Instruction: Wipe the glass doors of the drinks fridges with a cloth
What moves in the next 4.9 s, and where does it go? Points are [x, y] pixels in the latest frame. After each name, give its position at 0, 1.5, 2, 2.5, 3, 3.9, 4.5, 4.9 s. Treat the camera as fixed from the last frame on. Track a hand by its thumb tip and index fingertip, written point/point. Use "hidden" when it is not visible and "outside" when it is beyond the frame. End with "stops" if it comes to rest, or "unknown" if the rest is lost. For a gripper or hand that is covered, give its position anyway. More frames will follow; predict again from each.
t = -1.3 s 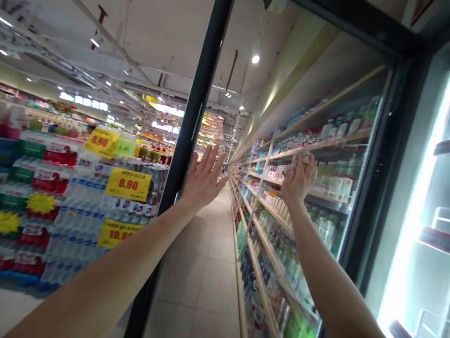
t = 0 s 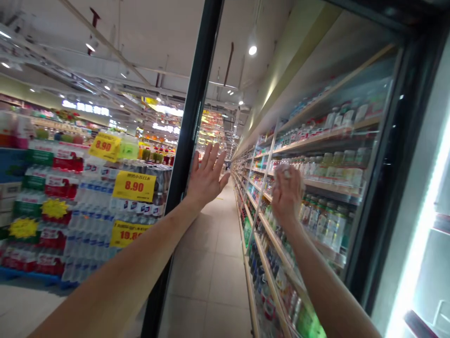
white patterned cloth: [285, 173] [298, 189] [267, 191] [301, 195] [351, 211] [241, 125] [227, 163] [211, 248]
black-framed glass fridge door: [266, 221] [264, 218] [262, 216] [261, 215] [260, 209] [266, 223] [258, 222] [257, 223]
left hand: [228, 172]/[225, 152] [242, 190]/[242, 169] [242, 190]/[242, 168] [241, 190]/[242, 167] [241, 189]/[242, 168] [193, 196]/[191, 175] [189, 217]/[188, 196] [194, 220]/[198, 201]
right hand: [275, 186]/[275, 171] [286, 202]/[289, 187] [268, 205]/[265, 190] [293, 207]/[294, 193] [336, 211]/[342, 199] [233, 148]/[226, 132] [222, 184]/[215, 170] [220, 250]/[206, 241]

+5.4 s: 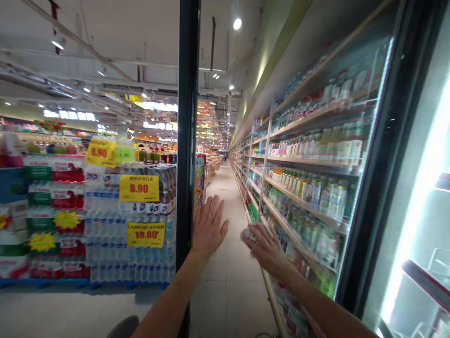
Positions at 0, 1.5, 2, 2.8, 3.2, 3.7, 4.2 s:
white patterned cloth: [249, 236] [307, 205] [305, 205] [307, 191] [311, 191] [304, 193] [288, 196]
black-framed glass fridge door: [271, 202] [264, 189] [267, 187] [267, 194] stops
right hand: [255, 239]/[245, 230] [297, 215]/[297, 201] [297, 216]/[294, 203] [294, 204]/[296, 190] [293, 202]/[295, 188] [288, 205]/[289, 191] [280, 207]/[279, 193]

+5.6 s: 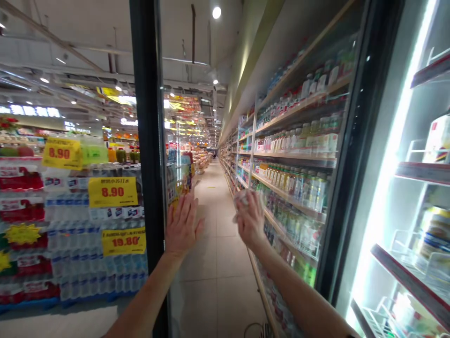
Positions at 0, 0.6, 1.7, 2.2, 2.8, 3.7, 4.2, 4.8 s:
white patterned cloth: [244, 201] [243, 200] [190, 219] [197, 220] [224, 199] [262, 197] [281, 202] [268, 216]
black-framed glass fridge door: [245, 192] [244, 193] [251, 194] [252, 192] [251, 192] [242, 190] [238, 185] [238, 182]
left hand: [202, 217]/[197, 200] [202, 217]/[197, 201] [176, 230]/[171, 210] [184, 228]/[178, 210] [198, 216]/[191, 198] [220, 208]/[216, 189] [222, 208]/[217, 190] [225, 211]/[227, 194]
right hand: [244, 213]/[240, 199] [243, 212]/[238, 197] [197, 228]/[185, 218] [202, 226]/[189, 219] [228, 208]/[219, 198] [258, 208]/[257, 194] [274, 212]/[274, 199] [270, 227]/[267, 214]

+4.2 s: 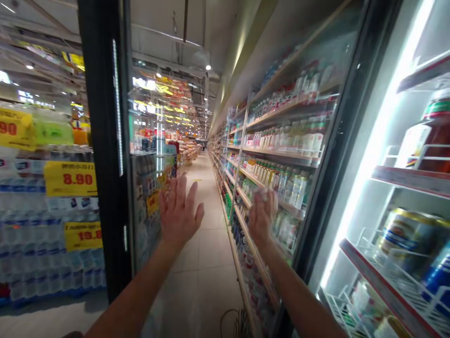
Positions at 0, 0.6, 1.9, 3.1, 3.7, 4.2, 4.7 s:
white patterned cloth: [264, 198] [251, 213] [207, 252] [291, 229] [228, 230] [155, 297] [193, 286]
black-framed glass fridge door: [221, 178] [221, 175] [210, 184] [218, 190] [219, 235] [223, 259] [216, 267]
left hand: [202, 203]/[197, 183] [206, 206]/[208, 188] [185, 268]/[189, 250] [183, 263]/[184, 254] [188, 260]/[185, 246] [140, 303]/[146, 260] [170, 317]/[164, 300]
right hand: [257, 208]/[258, 195] [252, 223]/[250, 210] [211, 253]/[206, 241] [280, 232]/[286, 220] [230, 238]/[226, 226] [162, 302]/[145, 302] [193, 295]/[185, 287]

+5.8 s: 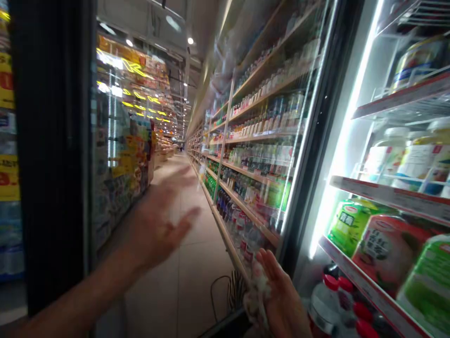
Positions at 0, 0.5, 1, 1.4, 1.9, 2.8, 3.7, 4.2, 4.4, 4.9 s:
white patterned cloth: [257, 296] [237, 274] [243, 280] [229, 233] [233, 156] [288, 160] [284, 162] [273, 166] [202, 210] [244, 203]
black-framed glass fridge door: [200, 117] [200, 117] [200, 117] [200, 117] [232, 92] [224, 98] [227, 105] [225, 110] [228, 109] [224, 118]
left hand: [200, 216]/[201, 184] [241, 294]/[242, 277] [245, 286]/[238, 276] [246, 257]/[248, 234] [162, 178]/[152, 140] [183, 175]/[172, 140] [180, 189]/[174, 152] [176, 193]/[171, 159] [175, 193]/[169, 159] [183, 213]/[180, 188]
right hand: [277, 265]/[271, 256] [251, 242]/[244, 234] [272, 238]/[259, 236] [232, 246]/[238, 223] [226, 165]/[221, 145] [277, 165]/[287, 151] [267, 168]/[274, 151] [255, 176]/[263, 160] [200, 226]/[189, 210] [236, 219]/[234, 200]

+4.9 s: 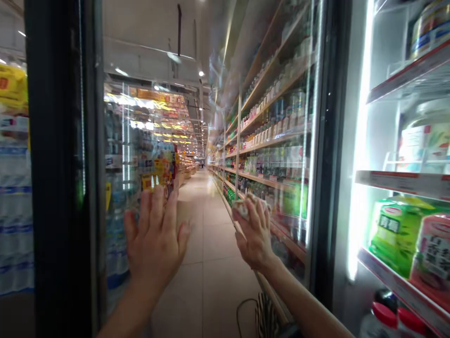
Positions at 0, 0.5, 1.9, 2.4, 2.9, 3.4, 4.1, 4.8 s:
white patterned cloth: [250, 208] [212, 204] [201, 274] [215, 274] [261, 198] [288, 198] [292, 204] [268, 201]
black-framed glass fridge door: [214, 127] [214, 125] [215, 133] [217, 135] [210, 143] [209, 144] [221, 140] [232, 138]
left hand: [185, 220]/[175, 193] [179, 221]/[172, 194] [171, 254]/[163, 228] [181, 253]/[172, 229] [182, 241]/[173, 220] [185, 239]/[174, 219] [185, 229]/[175, 211] [189, 216]/[182, 199]
right hand: [243, 226]/[238, 206] [210, 218]/[201, 195] [196, 295]/[183, 283] [212, 286]/[201, 278] [244, 217]/[245, 197] [272, 210]/[278, 192] [283, 212]/[285, 196] [263, 211]/[260, 198]

